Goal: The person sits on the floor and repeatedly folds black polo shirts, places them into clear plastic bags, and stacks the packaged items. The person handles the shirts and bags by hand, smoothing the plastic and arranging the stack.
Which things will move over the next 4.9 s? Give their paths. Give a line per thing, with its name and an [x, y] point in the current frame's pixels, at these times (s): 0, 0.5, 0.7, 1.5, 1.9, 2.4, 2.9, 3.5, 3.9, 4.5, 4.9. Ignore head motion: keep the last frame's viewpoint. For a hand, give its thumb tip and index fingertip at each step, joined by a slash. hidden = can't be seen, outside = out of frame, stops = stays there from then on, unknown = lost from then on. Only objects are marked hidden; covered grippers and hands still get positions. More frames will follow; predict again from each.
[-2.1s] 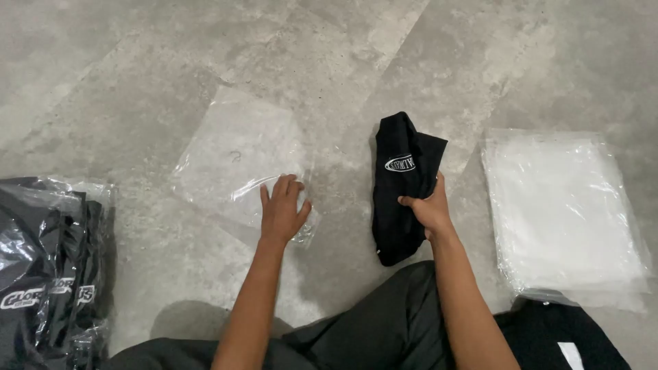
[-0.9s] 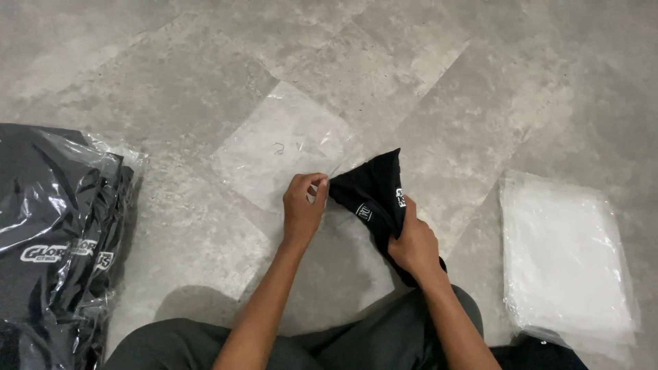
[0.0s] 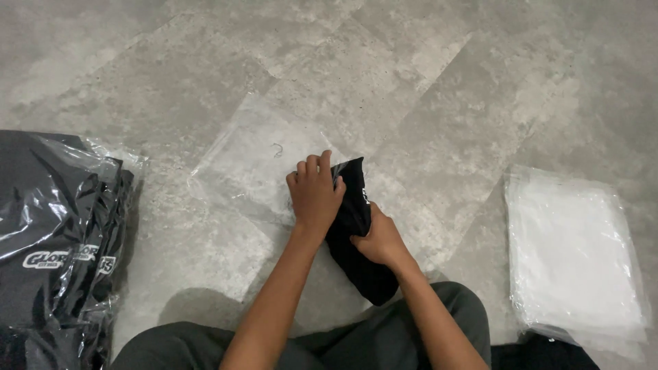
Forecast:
black polo shirt: [358, 228] [339, 201] [333, 200] [320, 183] [339, 180] [315, 155] [303, 138] [304, 145] [295, 136] [308, 159] [308, 169]
clear plastic bag: [269, 161] [296, 148] [298, 143] [289, 151] [327, 154] [306, 147] [298, 136] [306, 149] [296, 141] [308, 164] [308, 176]
left hand: [338, 178]/[328, 156] [341, 184]/[342, 177] [301, 201]/[285, 178] [309, 234]/[292, 217] [327, 233]/[322, 210] [317, 225]/[301, 209] [318, 223]/[301, 202] [306, 228]/[288, 218] [306, 227]/[285, 214] [290, 246]/[272, 238] [255, 244]/[249, 225]
right hand: [349, 238]/[360, 212] [336, 214]/[347, 192] [340, 214]/[354, 187] [328, 194]/[350, 172] [350, 200]/[364, 180] [321, 176]/[344, 135] [291, 141]/[335, 98] [292, 194]/[303, 151] [277, 196]/[285, 141] [321, 206]/[333, 176] [392, 233]/[382, 224]

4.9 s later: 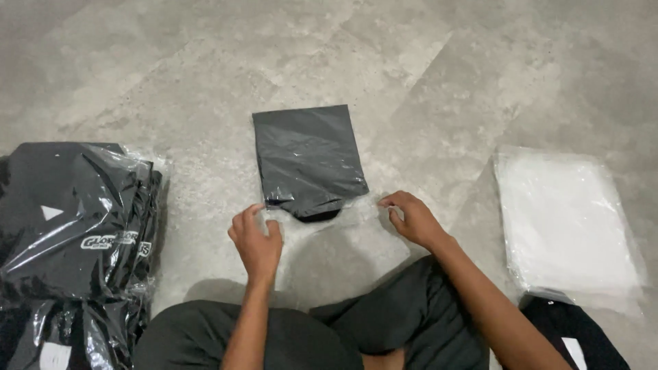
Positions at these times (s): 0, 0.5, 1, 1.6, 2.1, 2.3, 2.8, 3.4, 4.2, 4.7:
left hand: [269, 227]/[262, 210] [261, 239]/[266, 230] [260, 243]/[269, 236] [270, 233]/[263, 238] [269, 220]/[264, 229] [268, 218]/[263, 227] [267, 220]/[256, 233] [266, 218]/[262, 230] [325, 205]/[324, 175] [324, 204]/[325, 175]
right hand: [390, 211]/[381, 203] [379, 224]/[379, 221] [377, 223]/[379, 223] [377, 218]/[380, 218] [374, 205]/[377, 206] [374, 201]/[379, 204] [375, 203]/[382, 204] [376, 202]/[385, 204] [321, 206]/[316, 170] [325, 204]/[321, 168]

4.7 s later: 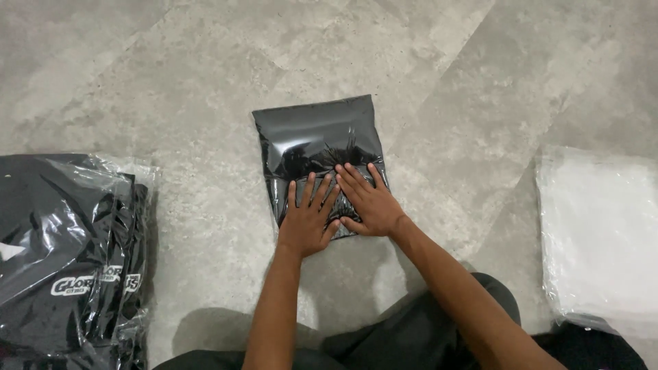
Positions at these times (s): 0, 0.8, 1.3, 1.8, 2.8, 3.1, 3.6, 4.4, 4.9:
black polo shirt: [320, 166] [320, 166] [321, 166] [320, 172] [326, 214] [357, 222] [346, 227] stops
clear plastic bag: [320, 166] [320, 166] [321, 166] [321, 174] [326, 214] [357, 222] [346, 227] stops
left hand: [339, 220]/[340, 186] [339, 219]/[340, 186] [339, 218]/[339, 185] [320, 197]/[318, 169] [365, 240]/[353, 238] [344, 221]/[336, 211] [279, 204]/[287, 189] [347, 215]/[346, 184] [347, 215]/[345, 183]
right hand: [339, 219]/[335, 177] [340, 218]/[334, 177] [338, 216]/[333, 177] [369, 156]/[371, 135] [382, 235]/[384, 230] [417, 268]/[422, 251] [408, 263]/[400, 268] [353, 221]/[363, 183] [352, 220]/[361, 183]

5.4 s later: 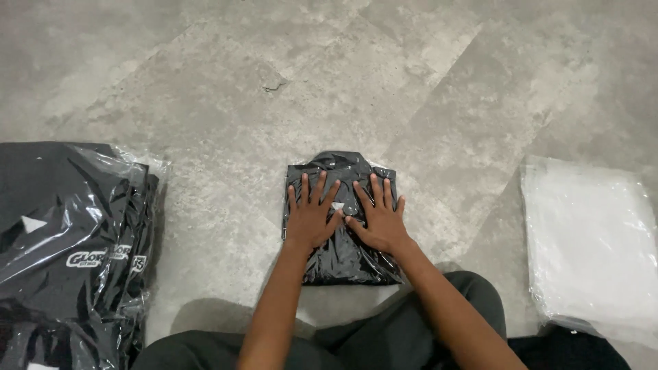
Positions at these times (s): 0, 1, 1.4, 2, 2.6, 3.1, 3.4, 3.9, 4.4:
black polo shirt: [341, 220] [338, 239] [229, 220] outside outside outside outside outside hidden
clear plastic bag: [341, 220] [338, 239] [228, 218] outside outside outside outside outside hidden
left hand: [340, 210]/[338, 182] [288, 224]/[279, 228] [153, 206]/[138, 204] outside outside outside outside [254, 235]/[238, 197] outside/[608, 354]
right hand: [345, 220]/[353, 185] [386, 228]/[389, 233] [289, 200]/[294, 202] outside/[94, 347] outside/[126, 369] outside/[145, 348] [67, 367]/[111, 311] [330, 222]/[340, 183] [607, 352]/[622, 333]

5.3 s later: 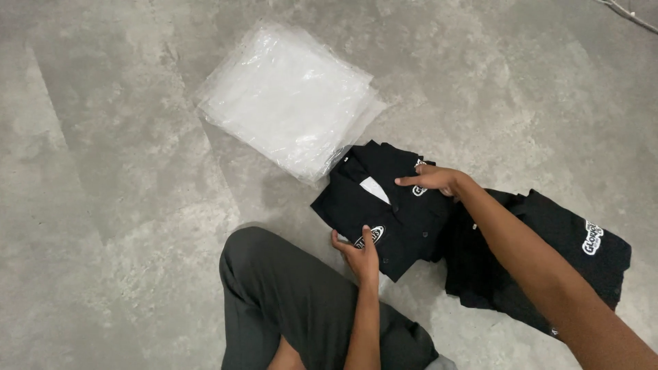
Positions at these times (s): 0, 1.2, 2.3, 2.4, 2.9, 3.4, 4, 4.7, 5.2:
black polo shirt: [382, 209] [385, 213] [389, 222] [388, 223] [355, 228] [247, 244] [126, 323] [118, 319] [111, 313]
left hand: [369, 227]/[335, 230] [364, 233]/[337, 236] [364, 243]/[328, 230] [362, 244]/[325, 227] [323, 237]/[285, 215] [211, 261]/[161, 242] [94, 369]/outside [80, 366]/outside [215, 201]/[211, 187]
right hand: [396, 180]/[407, 185] [391, 183]/[405, 166] [392, 187]/[401, 174] [397, 188]/[406, 176] [370, 191]/[376, 179] [262, 200]/[264, 185] [127, 281]/[132, 262] [136, 274]/[134, 252] [255, 157]/[253, 149]

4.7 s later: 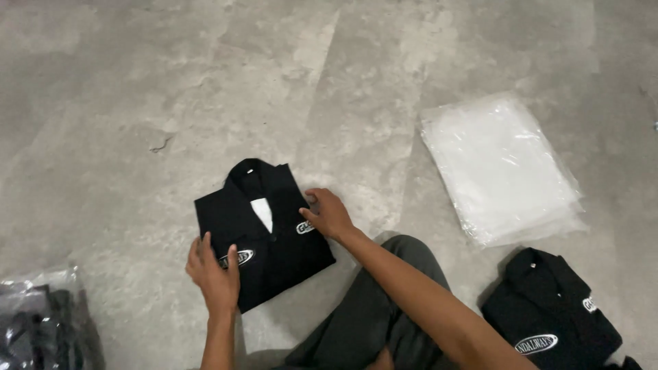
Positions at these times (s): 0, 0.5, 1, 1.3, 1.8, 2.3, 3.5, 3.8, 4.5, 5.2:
clear plastic bag: hidden [500, 165] [501, 168] [510, 166] [508, 160] [507, 157] [314, 228] [264, 262] [248, 273] [170, 280]
left hand: [232, 247]/[208, 234] [404, 202]/[409, 189] [463, 218]/[467, 195] [467, 209]/[467, 191] [454, 156]/[456, 136] [458, 143]/[457, 125] [238, 210]/[243, 205] [201, 242]/[205, 234] [254, 240]/[236, 222] [226, 255]/[219, 246]
right hand: [300, 210]/[306, 192] [446, 190]/[448, 183] [485, 202]/[486, 202] [533, 185]/[531, 185] [510, 189]/[509, 192] [495, 200]/[494, 198] [323, 155]/[344, 145] [293, 176]/[296, 177] [282, 204]/[286, 185] [274, 198]/[289, 189]

